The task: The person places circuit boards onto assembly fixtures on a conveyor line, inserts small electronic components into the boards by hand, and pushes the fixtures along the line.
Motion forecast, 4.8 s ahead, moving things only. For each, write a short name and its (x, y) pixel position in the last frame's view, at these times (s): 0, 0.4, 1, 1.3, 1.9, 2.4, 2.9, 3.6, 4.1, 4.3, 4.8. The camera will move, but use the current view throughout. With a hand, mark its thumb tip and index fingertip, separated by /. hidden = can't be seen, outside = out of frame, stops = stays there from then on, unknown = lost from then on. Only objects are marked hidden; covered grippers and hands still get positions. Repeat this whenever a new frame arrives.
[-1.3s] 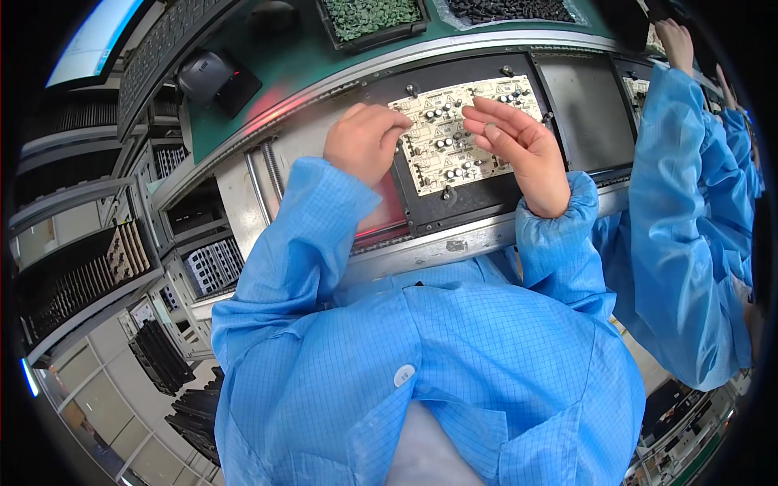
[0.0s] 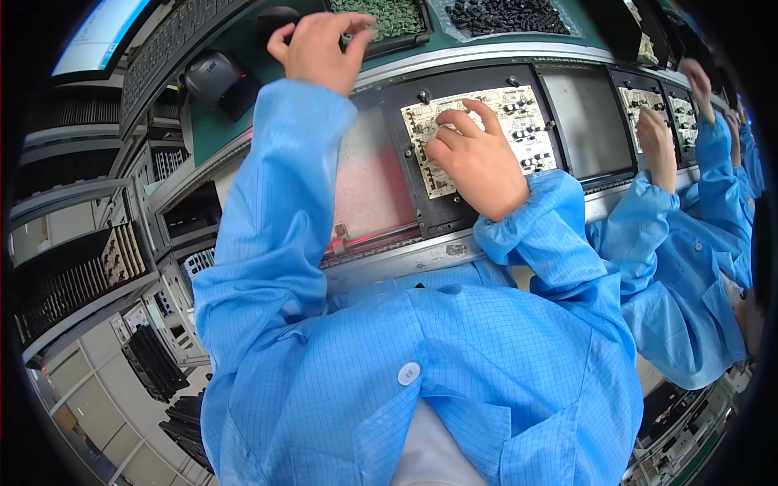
black fixture loaded with a circuit board: (478, 142) (478, 142) (478, 142) (486, 144) (598, 127) stops
black assembly fixture with cutouts: hidden hidden hidden hidden hidden (207, 451) (268, 205) (336, 180) (353, 180) stops
cream circuit board panel: hidden hidden hidden hidden hidden hidden hidden (126, 248) (126, 244) (125, 249) (263, 174)
left hand: (372, 40)/(371, 33) (418, 175)/(423, 169) (436, 191)/(444, 190) (426, 187)/(439, 177) (218, 300)/(204, 295) (211, 442)/(187, 448) (325, 263)/(337, 234) (157, 252)/(153, 249) (146, 250)/(150, 248) (151, 252)/(147, 244) (339, 231)/(314, 181)
right hand: (438, 156)/(439, 153) (449, 157)/(447, 145) (467, 183)/(470, 178) (414, 266)/(413, 239) (441, 208)/(436, 182) (396, 216)/(381, 196) (370, 203)/(361, 163) (442, 180)/(436, 149) (447, 163)/(446, 132) (413, 165)/(404, 136) (336, 166)/(324, 134)

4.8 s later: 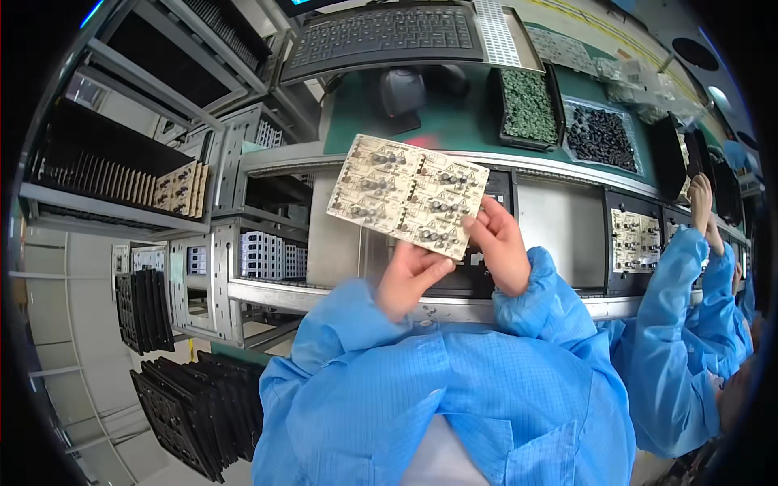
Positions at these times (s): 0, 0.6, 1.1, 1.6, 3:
cream circuit board panel: (408, 196) (430, 157) (453, 228) (459, 230) (459, 230)
left hand: (445, 266)/(434, 221) (414, 271)/(418, 259) (385, 266)/(384, 248) (410, 264)/(414, 238) (397, 189)/(401, 178)
right hand: (467, 217)/(459, 190) (490, 168)/(477, 153) (509, 233)/(512, 207) (498, 273)/(502, 264) (513, 199)/(508, 190)

